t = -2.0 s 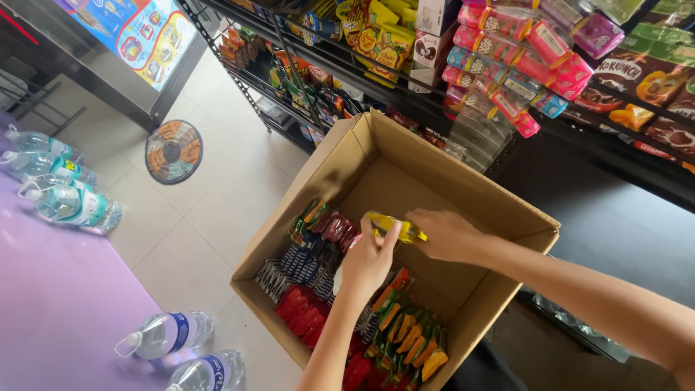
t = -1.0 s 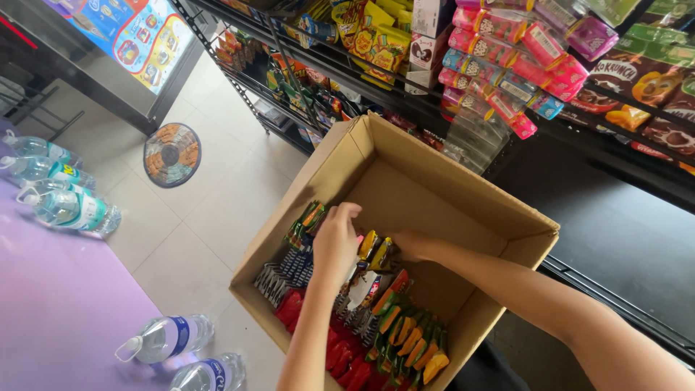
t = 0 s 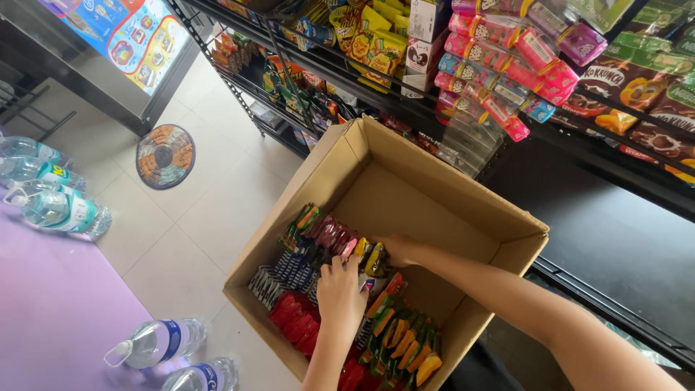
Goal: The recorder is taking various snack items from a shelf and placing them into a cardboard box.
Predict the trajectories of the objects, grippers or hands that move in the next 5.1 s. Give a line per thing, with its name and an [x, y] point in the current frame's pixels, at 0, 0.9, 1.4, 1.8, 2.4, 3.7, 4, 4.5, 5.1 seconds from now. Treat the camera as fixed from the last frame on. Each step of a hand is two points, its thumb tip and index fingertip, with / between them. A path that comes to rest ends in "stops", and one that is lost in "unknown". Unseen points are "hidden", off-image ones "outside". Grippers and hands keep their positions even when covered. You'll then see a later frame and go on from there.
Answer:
red Malkist cracker packet: hidden hidden hidden outside outside outside outside [678, 237] [393, 247]
red Malkist cracker packet: hidden hidden hidden outside outside outside outside outside [426, 256]
left hand: [361, 290]/[356, 259] [466, 261]/[474, 249] [674, 315]/outside outside outside outside outside [671, 192]/[669, 184] [392, 249]/[390, 232]
right hand: [384, 264]/[369, 239] [490, 277]/[474, 245] outside outside outside unknown

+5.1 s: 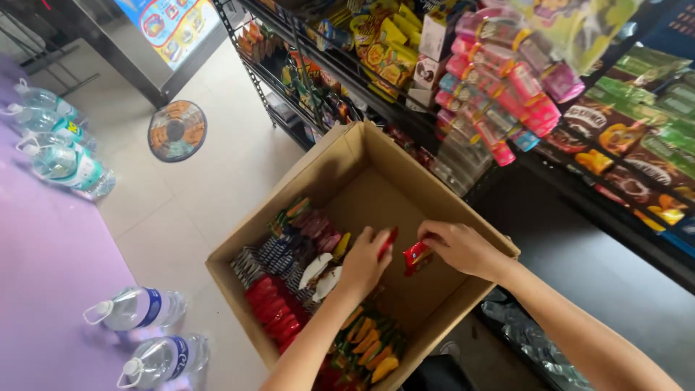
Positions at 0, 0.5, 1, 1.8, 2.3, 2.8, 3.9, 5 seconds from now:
yellow snack packets: [341, 247] [341, 247] [341, 247] [341, 247] [341, 247] [341, 247] [354, 230] [347, 234]
white and brown snack packets: [321, 277] [321, 277] [321, 277] [321, 277] [321, 277] [321, 277] [330, 266] [335, 271]
red Malkist cracker packet: [388, 242] [374, 260] [365, 259] [372, 268] [345, 260] stops
red Malkist cracker packet: [417, 255] [382, 249] [368, 253] [370, 264] [350, 271] [354, 263] stops
left hand: [386, 246]/[387, 229] [367, 248]/[368, 246] [360, 251]/[364, 244] [370, 272]/[372, 271] [341, 270]/[344, 263] [322, 264]/[326, 256] [336, 289]/[318, 249] [343, 299]/[328, 254]
right hand: [425, 242]/[422, 239] [390, 251]/[389, 248] [372, 268]/[373, 247] [394, 278]/[379, 270] [386, 280]/[363, 268] [399, 273]/[381, 249] [360, 254]/[358, 226] [361, 243]/[351, 221]

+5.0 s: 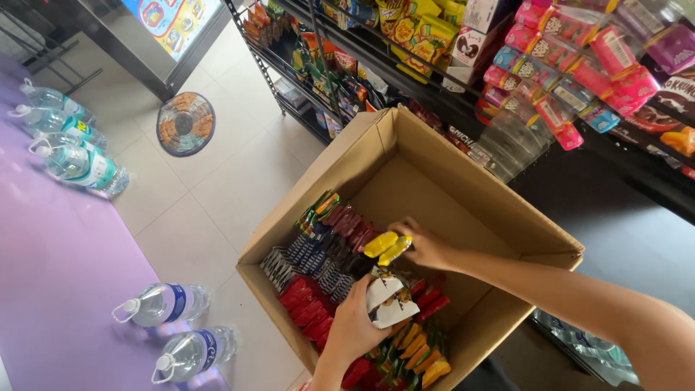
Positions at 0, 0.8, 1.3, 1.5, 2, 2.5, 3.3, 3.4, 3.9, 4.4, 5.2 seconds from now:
red Malkist cracker packet: [427, 296] [427, 296] [427, 296] [427, 296] [432, 313] [418, 289] [419, 297] stops
red Malkist cracker packet: [434, 305] [434, 305] [434, 305] [434, 305] [447, 326] [431, 299] [420, 293] [420, 293] [420, 297] [425, 301] [459, 331]
left hand: [394, 325]/[372, 274] [390, 331]/[373, 276] [389, 318]/[367, 272] [374, 262]/[371, 236] [397, 255]/[397, 236] [378, 257]/[385, 246] [358, 258]/[367, 250] [355, 261]/[363, 252] [372, 259]/[377, 248] [390, 246]/[387, 246] [456, 256]/[465, 246]
right hand: [401, 253]/[388, 229] [388, 254]/[378, 232] [390, 258]/[376, 237] [377, 262]/[372, 240] [448, 323]/[429, 277] [439, 329]/[421, 298] [441, 303]/[423, 247] [440, 301]/[422, 248] [437, 294]/[417, 254] [441, 296]/[420, 268] [457, 265]/[438, 250]

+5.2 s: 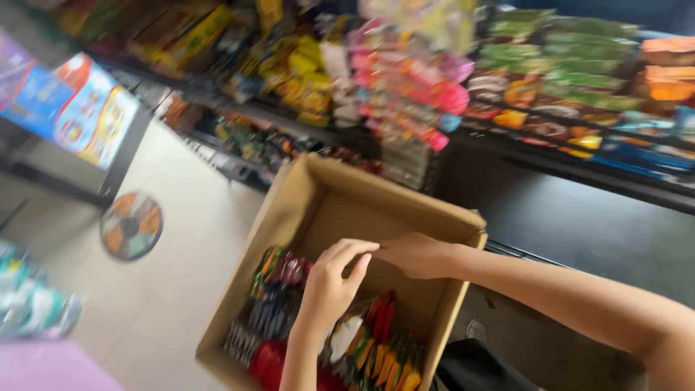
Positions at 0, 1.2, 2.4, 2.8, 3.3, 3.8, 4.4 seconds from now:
red Malkist cracker packet: hidden outside outside outside [487, 189] [362, 298] [388, 319]
red Malkist cracker packet: hidden outside outside outside [527, 196] [415, 280] [419, 316]
left hand: [367, 256]/[372, 246] outside outside outside [498, 180]/[497, 180] [358, 296]/[352, 288] [385, 340]/[382, 323]
right hand: [398, 263]/[378, 257] outside outside outside [538, 168]/[536, 122] [418, 275]/[403, 258] [430, 310]/[422, 304]

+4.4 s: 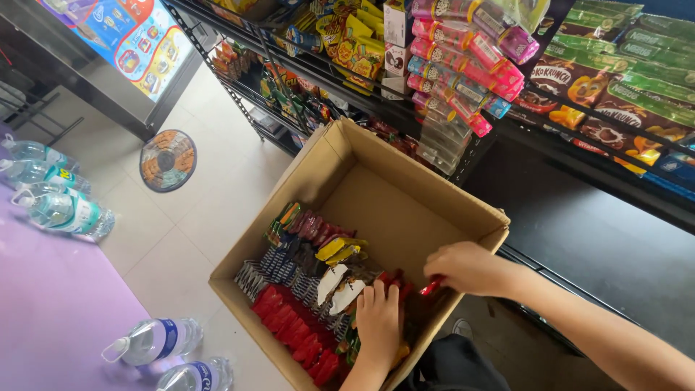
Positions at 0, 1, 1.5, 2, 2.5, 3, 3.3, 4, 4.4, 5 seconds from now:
red Malkist cracker packet: [431, 287] [411, 286] [410, 285] [410, 291] [418, 296] hidden hidden hidden hidden hidden
left hand: [391, 305]/[391, 289] [387, 287]/[381, 265] [413, 306]/[389, 271] [394, 297]/[388, 274] [411, 334]/[396, 283] [490, 287]/[498, 267] outside outside outside outside
right hand: [442, 285]/[436, 278] [424, 270]/[413, 259] [417, 293]/[395, 268] [423, 298]/[397, 272] [421, 283]/[399, 263] [539, 288]/[513, 240] outside outside outside outside

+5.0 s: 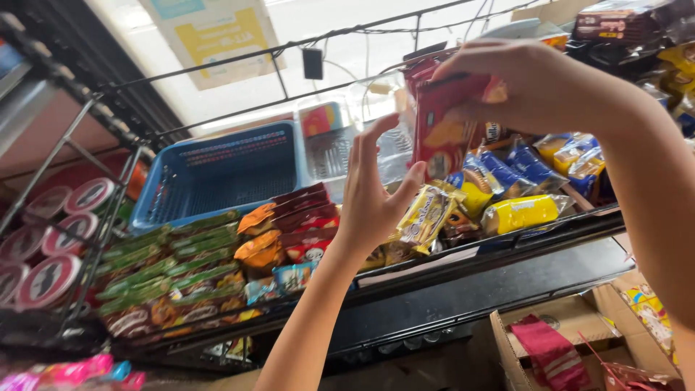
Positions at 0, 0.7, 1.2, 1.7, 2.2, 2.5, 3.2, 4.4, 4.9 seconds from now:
red Malkist cracker packet: [432, 125] outside outside outside outside outside outside hidden hidden
red Malkist cracker packet: [447, 125] outside outside outside outside outside outside hidden hidden
left hand: [421, 170]/[392, 120] outside outside outside outside outside outside outside outside
right hand: [454, 115]/[433, 80] outside outside outside outside outside outside outside outside

